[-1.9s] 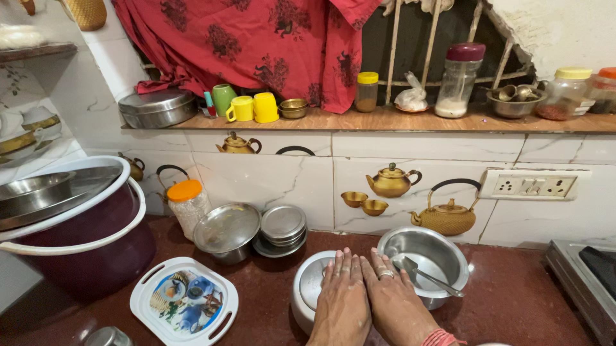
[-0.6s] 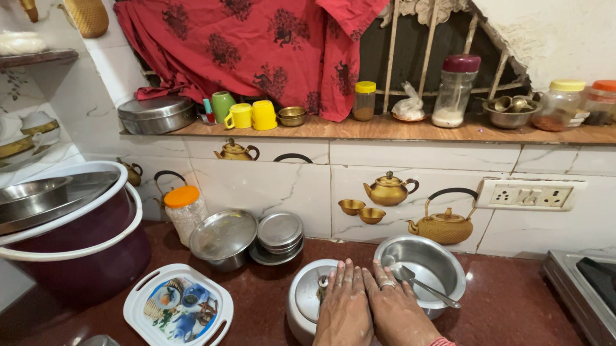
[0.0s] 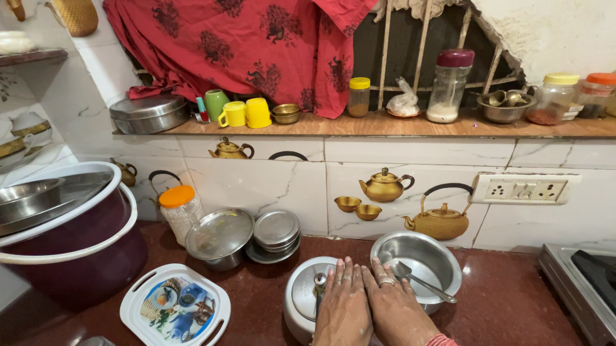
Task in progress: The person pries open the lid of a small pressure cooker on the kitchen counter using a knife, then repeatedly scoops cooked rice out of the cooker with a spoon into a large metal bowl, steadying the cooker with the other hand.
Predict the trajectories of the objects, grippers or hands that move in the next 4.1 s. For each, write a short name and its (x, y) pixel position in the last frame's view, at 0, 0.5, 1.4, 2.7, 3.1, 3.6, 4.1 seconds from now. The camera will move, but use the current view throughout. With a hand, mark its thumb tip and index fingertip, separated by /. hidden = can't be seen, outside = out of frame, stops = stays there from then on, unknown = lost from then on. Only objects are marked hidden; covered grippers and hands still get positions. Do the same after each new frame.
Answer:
left hand: (363, 299)/(356, 263) (367, 302)/(358, 266) (375, 305)/(364, 271) (383, 307)/(370, 272) (386, 314)/(372, 275) (382, 308)/(372, 281) (361, 331)/(349, 301)
right hand: (378, 302)/(366, 265) (381, 302)/(369, 266) (385, 304)/(376, 271) (393, 304)/(383, 270) (395, 309)/(385, 272) (385, 307)/(378, 277) (353, 331)/(352, 295)

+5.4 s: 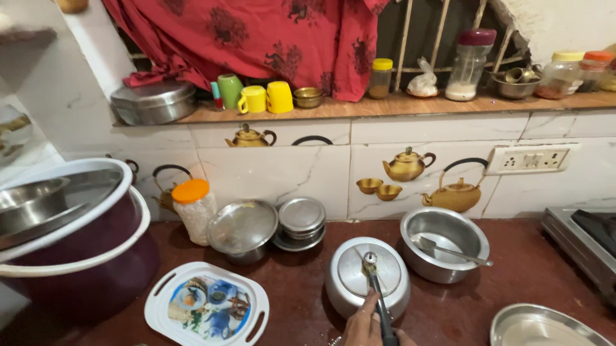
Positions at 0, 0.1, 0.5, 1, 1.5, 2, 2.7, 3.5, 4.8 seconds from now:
small aluminium pressure cooker: (368, 282) (366, 281) (368, 282) (368, 278) (369, 283) (383, 288) (379, 295) stops
pressure cooker lid with black handle: (369, 268) (367, 268) (370, 268) (370, 264) (372, 270) (388, 278) (383, 287) (375, 285) (383, 288)
left hand: (374, 314)/(376, 293) (373, 318)/(376, 296) (386, 329)/(382, 306) (394, 335)/(385, 308) outside/(400, 321) outside/(419, 320) outside/(404, 336) outside outside/(389, 318)
right hand: (381, 315)/(383, 303) (382, 319)/(386, 308) (378, 332)/(383, 321) (391, 335)/(388, 338) (397, 342)/(400, 338) (418, 342)/(417, 304) outside/(405, 325) outside/(399, 339) (397, 329)/(404, 295)

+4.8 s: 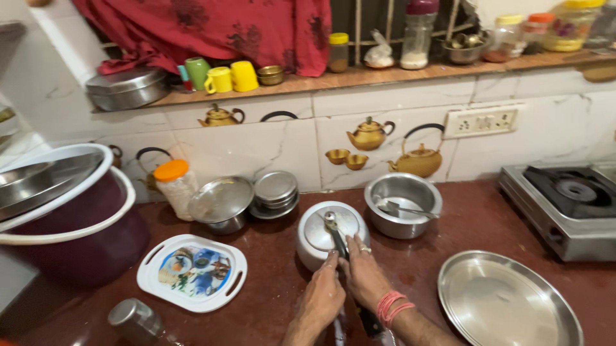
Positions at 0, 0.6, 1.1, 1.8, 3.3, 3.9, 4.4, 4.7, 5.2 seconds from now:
small aluminium pressure cooker: (331, 239) (331, 231) stops
pressure cooker lid with black handle: (331, 229) (328, 218) (328, 215) (329, 215) (328, 220) (327, 217) (327, 216) (329, 218) (331, 225)
left hand: (332, 280)/(334, 252) (339, 274)/(344, 257) (337, 270)/(332, 259) (342, 288)/(341, 274) (341, 294)/(341, 283) (355, 311)/(357, 311) (347, 311)/(351, 315) (347, 309)/(349, 304) (337, 294)/(330, 294)
right hand: (343, 262)/(352, 236) (346, 267)/(350, 261) (340, 271)/(355, 257) (344, 278)/(365, 265) (343, 291)/(347, 290) (337, 274)/(350, 286) (333, 271)/(350, 284) (335, 274)/(354, 264) (348, 272)/(361, 261)

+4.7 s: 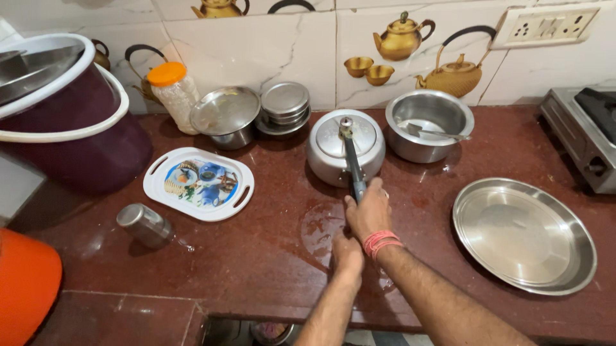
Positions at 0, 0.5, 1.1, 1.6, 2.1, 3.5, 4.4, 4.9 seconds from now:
small aluminium pressure cooker: (346, 150) (345, 153) (350, 152) (353, 153) (355, 153) (347, 126) stops
pressure cooker lid with black handle: (346, 136) (348, 144) (348, 135) (353, 136) (384, 221) hidden hidden hidden
left hand: (356, 233)/(358, 228) (348, 217)/(339, 217) (324, 206)/(314, 182) (307, 199)/(306, 170) (315, 200)/(310, 171) (379, 126)/(380, 82) (355, 115)/(339, 108) (344, 112)/(336, 124)
right hand: (348, 196)/(370, 188) (363, 196)/(378, 186) (385, 187)/(393, 184) (430, 168)/(436, 162) (459, 252)/(474, 244) (377, 155)/(379, 116) (286, 123)/(283, 91) (334, 134)/(334, 108)

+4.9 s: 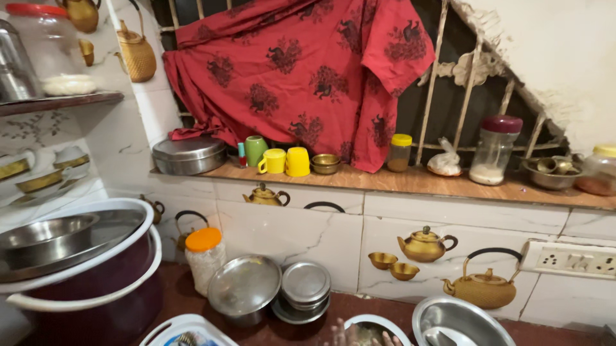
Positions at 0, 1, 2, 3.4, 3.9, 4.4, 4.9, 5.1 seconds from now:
small aluminium pressure cooker: (373, 334) outside outside outside outside outside stops
steel serving spoon: (446, 340) (446, 340) (447, 339) outside outside outside (399, 343) (390, 337)
left hand: (365, 319)/(356, 326) outside outside outside outside outside outside outside
right hand: (353, 345)/(355, 310) outside/(400, 334) outside outside outside (418, 344)/outside outside/(411, 345) (401, 340)/(403, 344)

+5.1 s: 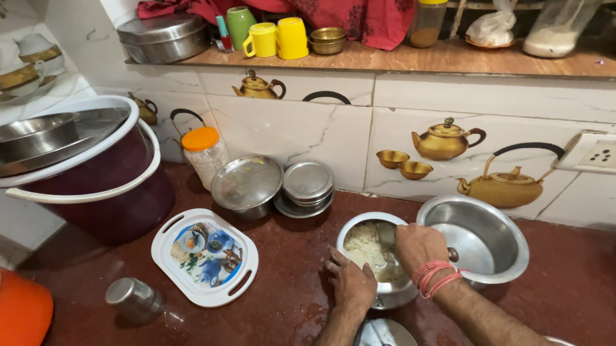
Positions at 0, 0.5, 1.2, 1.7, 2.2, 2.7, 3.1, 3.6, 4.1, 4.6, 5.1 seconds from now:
steel serving spoon: (393, 237) (391, 244) (394, 248) (384, 251) (383, 250) (377, 254) (375, 251) (381, 250) (385, 253) (397, 255) (455, 261)
left hand: (368, 267)/(326, 249) (368, 270)/(328, 247) (368, 265)/(326, 245) (370, 266)/(327, 245) (371, 266)/(327, 245) (372, 267)/(328, 242) (375, 268)/(329, 243) (375, 269)/(329, 245) (378, 271)/(331, 246) (378, 269)/(335, 241) (417, 267)/(384, 234)
right hand: (405, 240)/(406, 244) (400, 245)/(401, 247) (407, 248)/(409, 246) (401, 251)/(402, 249) (391, 251)/(392, 249) (386, 259)/(385, 254) (380, 256)/(380, 253) (390, 257)/(389, 253) (396, 260)/(396, 256) (411, 265)/(409, 260) (474, 272)/(468, 267)

